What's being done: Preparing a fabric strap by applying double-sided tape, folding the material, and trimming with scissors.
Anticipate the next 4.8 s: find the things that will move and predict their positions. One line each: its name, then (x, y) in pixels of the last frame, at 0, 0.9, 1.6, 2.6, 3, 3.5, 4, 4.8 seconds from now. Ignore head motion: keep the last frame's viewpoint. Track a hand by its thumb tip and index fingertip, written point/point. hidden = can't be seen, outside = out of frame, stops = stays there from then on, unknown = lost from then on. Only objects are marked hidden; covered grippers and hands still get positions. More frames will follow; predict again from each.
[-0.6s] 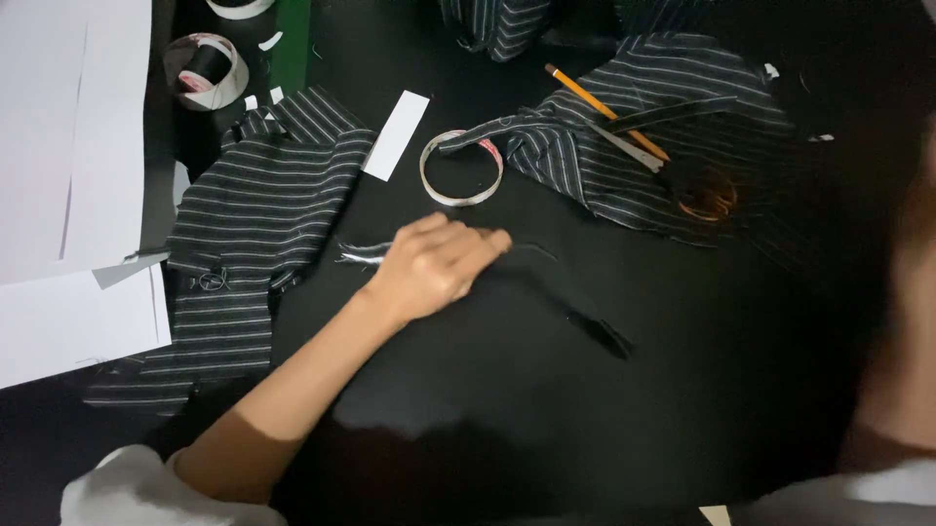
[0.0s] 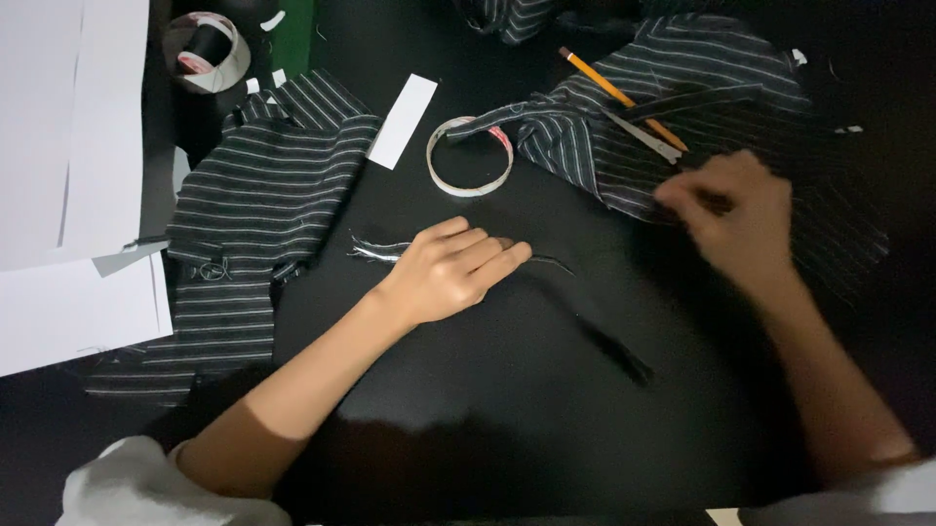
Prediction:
narrow black striped fabric strap: (524, 257) (523, 252) (532, 259) (537, 259) (539, 263) (533, 282) stops
threaded sewing needle: hidden hidden hidden (548, 263) (551, 266) (541, 283) (553, 271) (540, 278)
left hand: (508, 238)/(519, 250) (514, 242)/(520, 249) (529, 266)/(524, 265) (519, 265)/(525, 259) (512, 261)/(527, 258) (520, 268)/(517, 277) (530, 261)/(527, 267) (529, 261)/(524, 264)
right hand: (649, 203)/(653, 197) (652, 192)/(658, 191) (582, 258)/(572, 258) (584, 261)/(564, 265) (580, 268)/(560, 269) (570, 277)/(542, 285) (571, 267)/(561, 261) (641, 247)/(628, 195)

